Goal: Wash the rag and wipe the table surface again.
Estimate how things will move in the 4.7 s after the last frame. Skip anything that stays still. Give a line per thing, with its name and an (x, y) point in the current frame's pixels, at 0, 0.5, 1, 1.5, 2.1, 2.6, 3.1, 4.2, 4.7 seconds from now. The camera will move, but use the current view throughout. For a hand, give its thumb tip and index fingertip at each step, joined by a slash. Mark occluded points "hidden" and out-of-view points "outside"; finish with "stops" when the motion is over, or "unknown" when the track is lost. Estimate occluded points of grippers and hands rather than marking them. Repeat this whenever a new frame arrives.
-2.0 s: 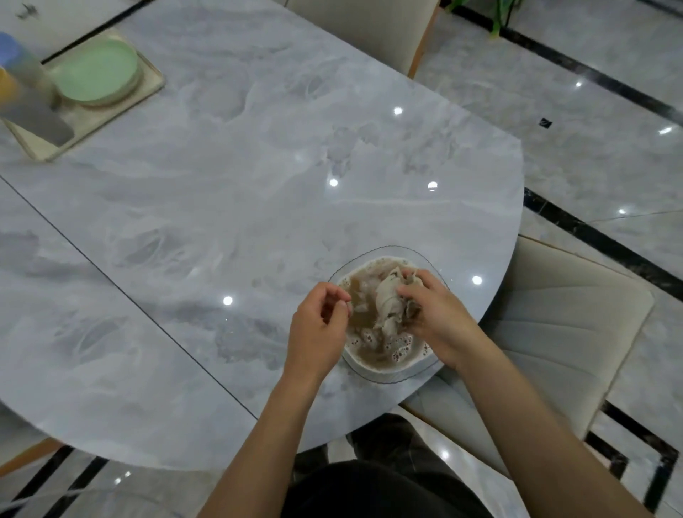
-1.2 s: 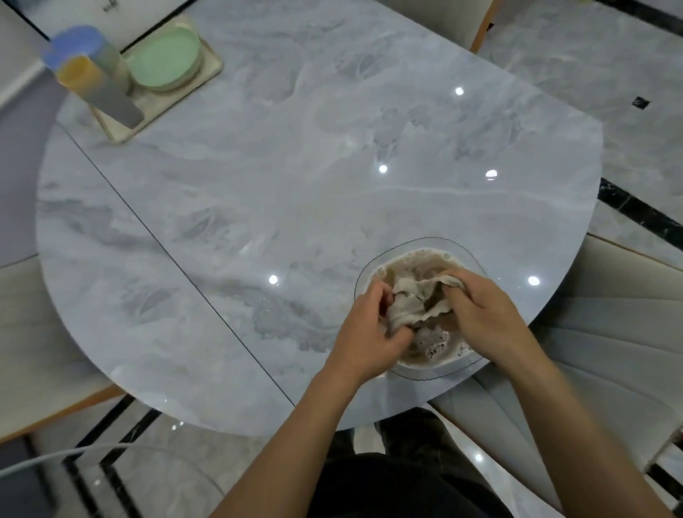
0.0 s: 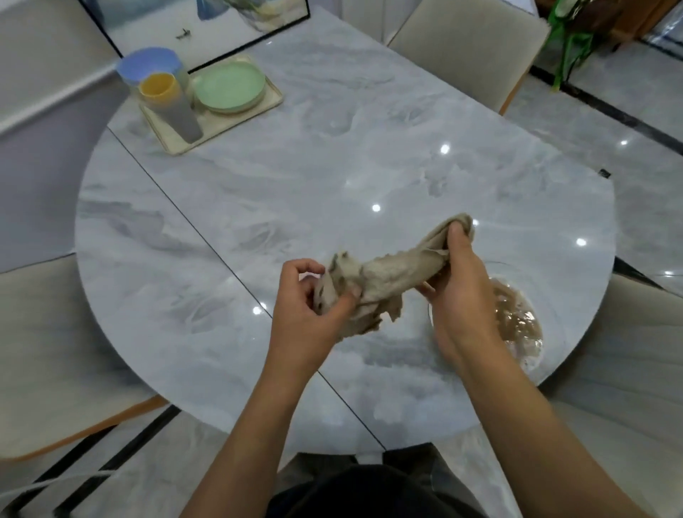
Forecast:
beige cleaning rag: (386, 278) (319, 356) (307, 326) (323, 314) (324, 290) (326, 230) (350, 202) (476, 215) (521, 241)
left hand: (357, 287)/(326, 272) (276, 342)/(270, 342) (250, 333)/(235, 316) (324, 327)/(319, 302) (321, 301)/(312, 270) (323, 239)/(313, 213) (352, 209)/(337, 185) (481, 228)/(472, 195) (512, 266)/(521, 224)
right hand: (446, 223)/(419, 241) (381, 343)/(371, 318) (383, 310)/(367, 287) (338, 328)/(332, 301) (336, 291)/(334, 263) (334, 232)/(334, 207) (358, 203)/(353, 182) (486, 224)/(484, 201) (527, 269)/(534, 240)

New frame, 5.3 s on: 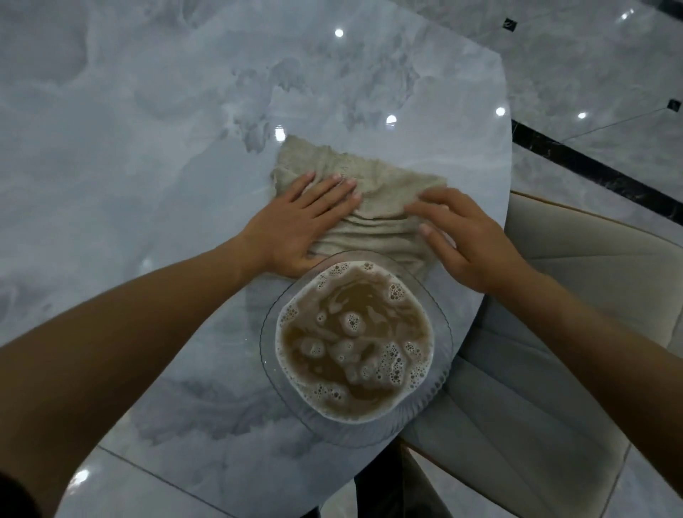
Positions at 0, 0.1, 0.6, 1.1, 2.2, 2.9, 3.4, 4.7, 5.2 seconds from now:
beige cleaning rag: (361, 205) (348, 207) (285, 232) (249, 275) (311, 308) (411, 301) (434, 301) (117, 402) (24, 493)
clear glass basin: (355, 346) (355, 346) (354, 346) (354, 342) (405, 196) (406, 176) stops
left hand: (344, 255)/(355, 191) (331, 260)/(346, 202) (290, 292)/(289, 239) (282, 334)/(257, 280) (339, 361)/(312, 307) (438, 344)/(429, 280) (457, 348)/(459, 284) (132, 435)/(80, 399) outside
right hand: (425, 224)/(413, 206) (438, 236)/(423, 237) (434, 325)/(415, 327) (438, 316)/(416, 329) (486, 196)/(463, 209) (520, 170)/(499, 176) (499, 257)/(490, 245) (125, 400)/(103, 350) (37, 486)/(2, 443)

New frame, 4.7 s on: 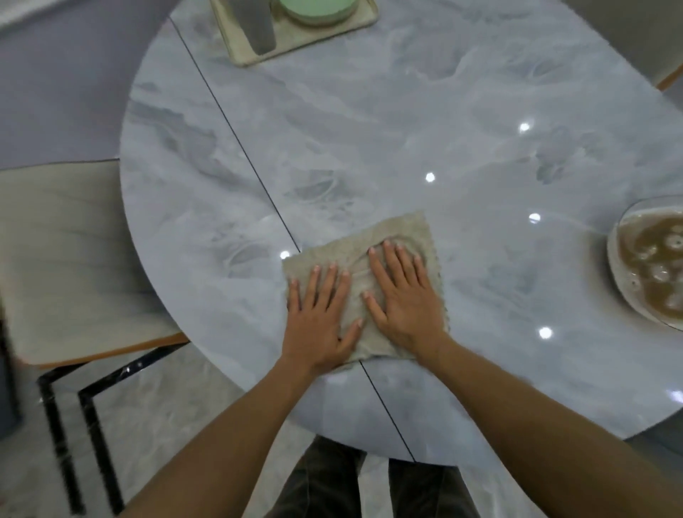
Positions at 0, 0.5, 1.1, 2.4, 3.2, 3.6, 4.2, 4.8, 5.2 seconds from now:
beige cleaning rag: (363, 290) (275, 309) (280, 339) (313, 303) (310, 343) (309, 332) (354, 261) (366, 257) (379, 330)
left hand: (358, 319)/(342, 273) (282, 342)/(254, 303) (263, 361)/(245, 333) (213, 257)/(219, 257) (216, 247)/(209, 252) (206, 254)/(193, 261) (223, 232)/(223, 212) (244, 220)/(233, 231) (327, 293)/(323, 298)
right hand: (367, 292)/(378, 251) (285, 311)/(286, 269) (310, 355)/(300, 310) (418, 308)/(418, 310) (377, 384)/(363, 372) (399, 357)/(392, 328) (482, 261)/(485, 230) (505, 213)/(503, 223) (428, 272)/(420, 278)

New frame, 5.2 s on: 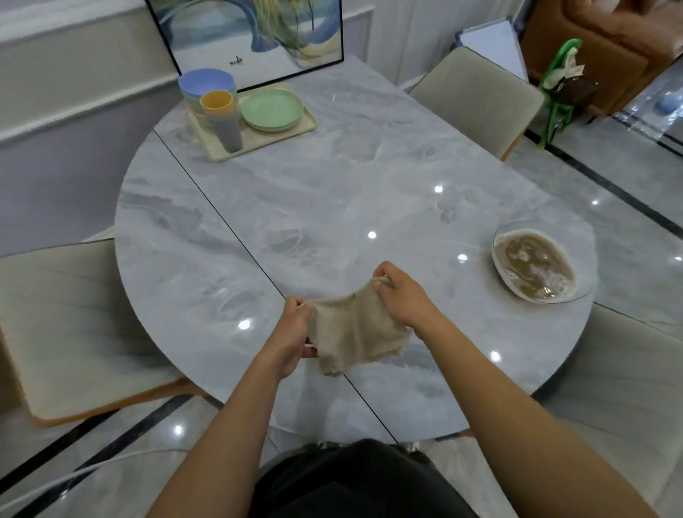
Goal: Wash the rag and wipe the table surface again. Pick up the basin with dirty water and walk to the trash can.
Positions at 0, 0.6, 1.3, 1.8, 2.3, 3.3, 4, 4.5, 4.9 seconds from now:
beige cleaning rag: (354, 326) (354, 319) (417, 324) (476, 302) (493, 281) (504, 282) (535, 341) (628, 459) outside
clear glass basin: (539, 264) (539, 264) (539, 264) (539, 264) (539, 261) (546, 260) (604, 330) outside outside
left hand: (314, 307)/(311, 311) (340, 317)/(338, 299) (392, 287)/(418, 305) (479, 286)/(473, 281) (497, 262)/(490, 259) (507, 261)/(506, 259) (548, 313)/(553, 310) (664, 426)/(661, 419) outside
right hand: (380, 279)/(376, 284) (390, 306)/(386, 308) (423, 321)/(415, 311) (610, 286)/(611, 287) (590, 286)/(581, 269) (598, 287)/(587, 264) (670, 389)/(659, 358) outside outside

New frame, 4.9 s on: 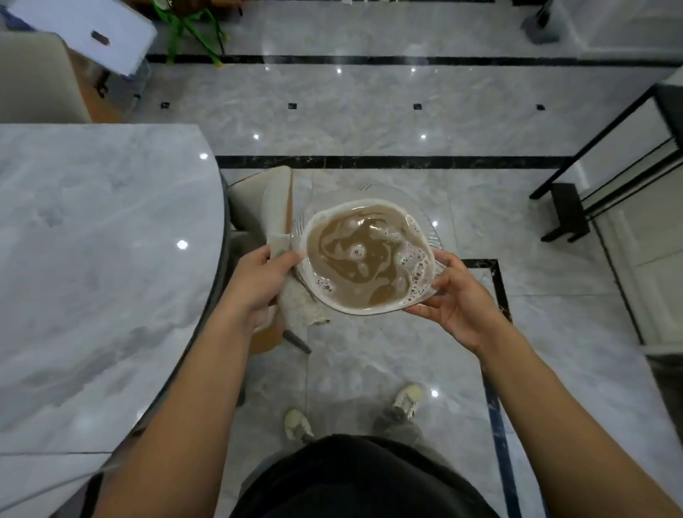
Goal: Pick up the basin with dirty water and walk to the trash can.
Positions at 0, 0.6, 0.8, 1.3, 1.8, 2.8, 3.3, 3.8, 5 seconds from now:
beige cleaning rag: (295, 293) (470, 229) (501, 207) (578, 127) (640, 93) outside (680, 78) (679, 82) outside
clear glass basin: (367, 252) (536, 209) (564, 192) (636, 124) outside outside outside stops
left hand: (303, 249)/(304, 245) (482, 200)/(482, 199) (514, 179)/(513, 177) (593, 108)/(595, 105) (652, 82)/(655, 79) outside outside outside outside
right hand: (430, 287)/(419, 258) (601, 247)/(589, 220) (625, 228)/(620, 202) outside/(682, 138) outside outside outside outside outside

